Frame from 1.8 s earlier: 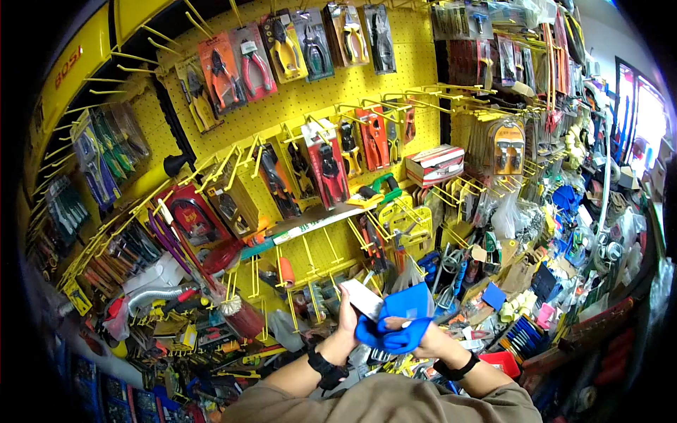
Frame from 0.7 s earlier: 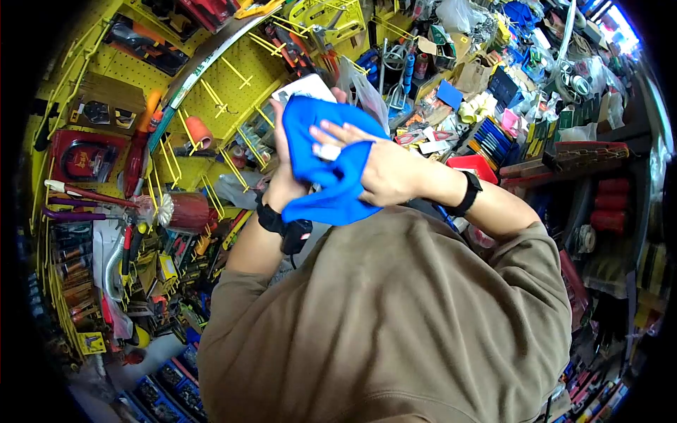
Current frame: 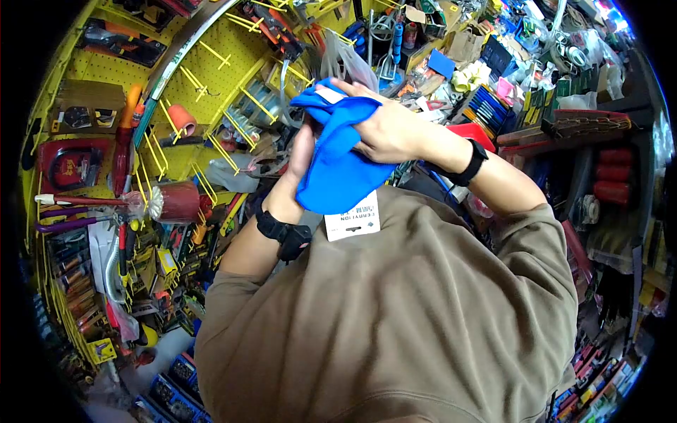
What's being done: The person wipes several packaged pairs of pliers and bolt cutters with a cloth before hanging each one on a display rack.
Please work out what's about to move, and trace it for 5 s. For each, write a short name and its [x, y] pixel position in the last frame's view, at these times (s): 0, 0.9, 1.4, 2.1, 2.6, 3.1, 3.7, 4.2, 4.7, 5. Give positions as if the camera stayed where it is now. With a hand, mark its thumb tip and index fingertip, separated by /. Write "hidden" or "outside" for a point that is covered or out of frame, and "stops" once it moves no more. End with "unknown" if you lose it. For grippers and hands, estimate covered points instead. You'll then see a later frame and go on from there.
blue cloth: [338, 146] [323, 116] [327, 149] [369, 68] [308, 136] [359, 151] [342, 158] [469, 139] [477, 132] [477, 132]
pliers in green and white package: [347, 201] [339, 192] [336, 217] [327, 175] [339, 202] [325, 179] [268, 148] [316, 137] [355, 128] [321, 122]
left hand: [314, 106]/[356, 107] [290, 109]/[334, 110] [293, 113]/[338, 119] [301, 100]/[324, 101] [296, 106]/[334, 106] [311, 132]/[328, 135] [308, 144]/[328, 147] [324, 129]/[341, 126] [375, 118]/[393, 125] [327, 92]/[355, 99]
right hand: [351, 134]/[318, 105] [341, 146]/[322, 136] [337, 199]/[311, 173] [377, 81]/[367, 70] [333, 190]/[323, 163] [396, 124]/[381, 138] [366, 149]/[344, 144] [476, 137]/[484, 128] [425, 138]/[414, 109] [381, 121]/[379, 103]

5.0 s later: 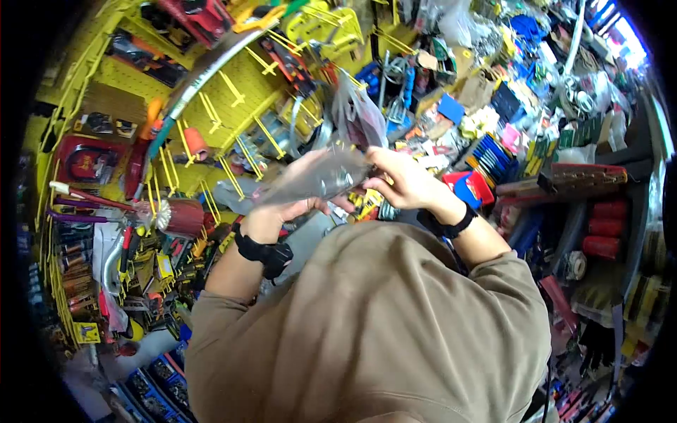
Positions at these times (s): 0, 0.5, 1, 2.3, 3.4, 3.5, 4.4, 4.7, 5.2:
pliers in green and white package: [315, 178] [302, 93] [252, 37] hidden hidden hidden hidden hidden hidden
left hand: [323, 151]/[349, 157] [320, 141]/[304, 105] [282, 114]/[260, 64] unknown
right hand: [367, 184]/[367, 166] [349, 155]/[345, 147] [314, 111]/[318, 65] unknown

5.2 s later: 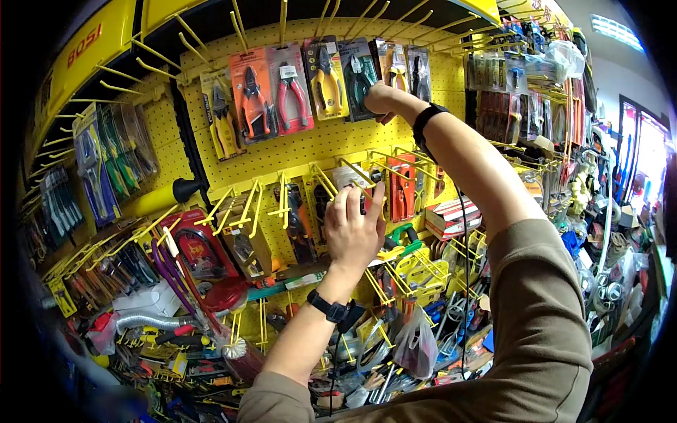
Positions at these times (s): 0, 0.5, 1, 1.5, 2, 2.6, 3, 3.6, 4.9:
blue cloth: hidden hidden [490, 417] [490, 417] [490, 417] [490, 417] [490, 417] [490, 417] [414, 404]
left hand: [375, 212]/[381, 184] [374, 215]/[381, 182] [440, 305]/[439, 298] [446, 382]/[444, 379] [443, 411]/[438, 410] outside outside outside [413, 389]/[414, 377]
right hand: [362, 109]/[378, 111] [400, 145]/[409, 129] [486, 369]/[487, 364] [491, 419]/[498, 417] outside/[495, 416] [489, 419]/[492, 416] [487, 422]/[489, 418] [487, 422]/[488, 421] [431, 385]/[424, 391]

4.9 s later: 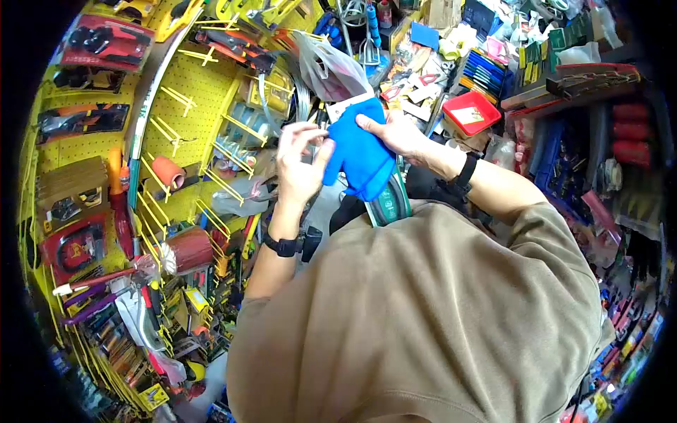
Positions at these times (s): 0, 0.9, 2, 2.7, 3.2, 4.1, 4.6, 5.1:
blue cloth: [361, 150] [354, 139] [343, 92] [359, 79] [331, 78] [348, 108] [355, 89] [376, 68]
cutting pliers in green and grey package: [383, 190] [372, 184] [356, 131] [366, 127] [369, 139] [387, 163] [383, 153] [385, 139]
left hand: [332, 140]/[320, 122] [357, 118]/[326, 77] [342, 88]/[320, 74] [336, 37]/[328, 41] [331, 27]/[332, 44] [339, 32]/[348, 52] [303, 59]/[302, 51] [362, 129]/[363, 133]
right hand: [357, 119]/[358, 129] [358, 173]/[349, 151] [357, 88]/[353, 112] [368, 58]/[376, 86] [363, 66]/[359, 53] [336, 96]/[348, 58] [359, 63]/[353, 89] [393, 34]/[375, 43]

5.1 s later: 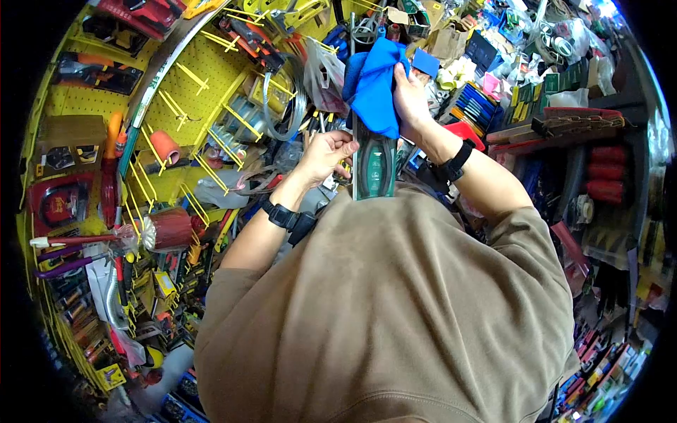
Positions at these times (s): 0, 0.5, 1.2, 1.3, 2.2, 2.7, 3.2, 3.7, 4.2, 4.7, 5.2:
blue cloth: [378, 87] [425, 71] [396, 154] [391, 151] outside [368, 69] [407, 48] [347, 227] [369, 20] outside [218, 67]
cutting pliers in green and grey package: [373, 153] [379, 132] [364, 130] [357, 130] [394, 39] [284, 2] [342, 56] [293, 114] [322, 67] [315, 6] [282, 31]
left hand: [356, 139]/[356, 143] [363, 143]/[363, 147] [346, 137]/[345, 139] [341, 132]/[341, 122] [323, 2]/outside [307, 24]/[344, 9] [248, 52]/outside [176, 103]/[265, 20] [271, 122]/[242, 71] [327, 132]/[330, 129] [300, 136]/[297, 114]
right hand: [401, 60]/[383, 65] [447, 56]/[427, 53] [381, 153]/[366, 139] [374, 170]/[365, 150] [459, 36]/outside [422, 161]/[406, 127] [437, 29]/[353, 24] [387, 81]/[305, 117] [323, 86]/[318, 32] [317, 12]/outside [272, 10]/outside

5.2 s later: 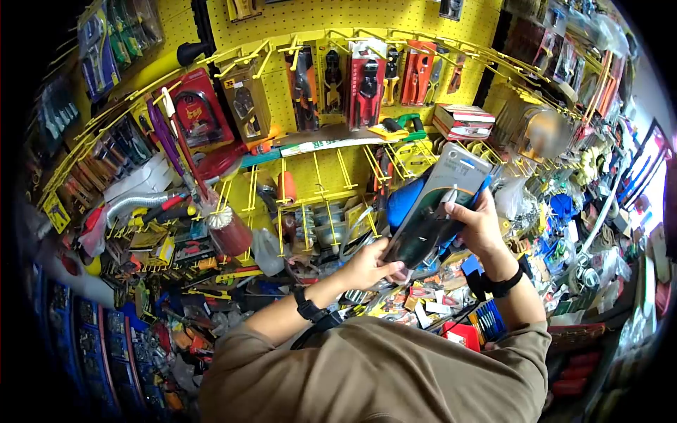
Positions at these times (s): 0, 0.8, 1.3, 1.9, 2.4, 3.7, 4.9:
blue cloth: [406, 203] [530, 304] [437, 179] [383, 251] [352, 247] [319, 246] [357, 181]
cutting pliers in green and grey package: [436, 209] [489, 298] [497, 167] [232, 126] [282, 167] [293, 178] [485, 135]
left hand: [400, 263]/[403, 252] [440, 304]/[449, 293] [439, 257]/[450, 234] [249, 203]/[248, 182] [288, 232]/[287, 215] [310, 254]/[313, 234] [361, 180]/[365, 170]
right hand: [447, 204]/[456, 174] [538, 303]/[544, 291] [533, 211]/[518, 176] [355, 234]/[382, 217] [307, 195]/[314, 163] [291, 193]/[290, 178] [492, 135]/[491, 126]

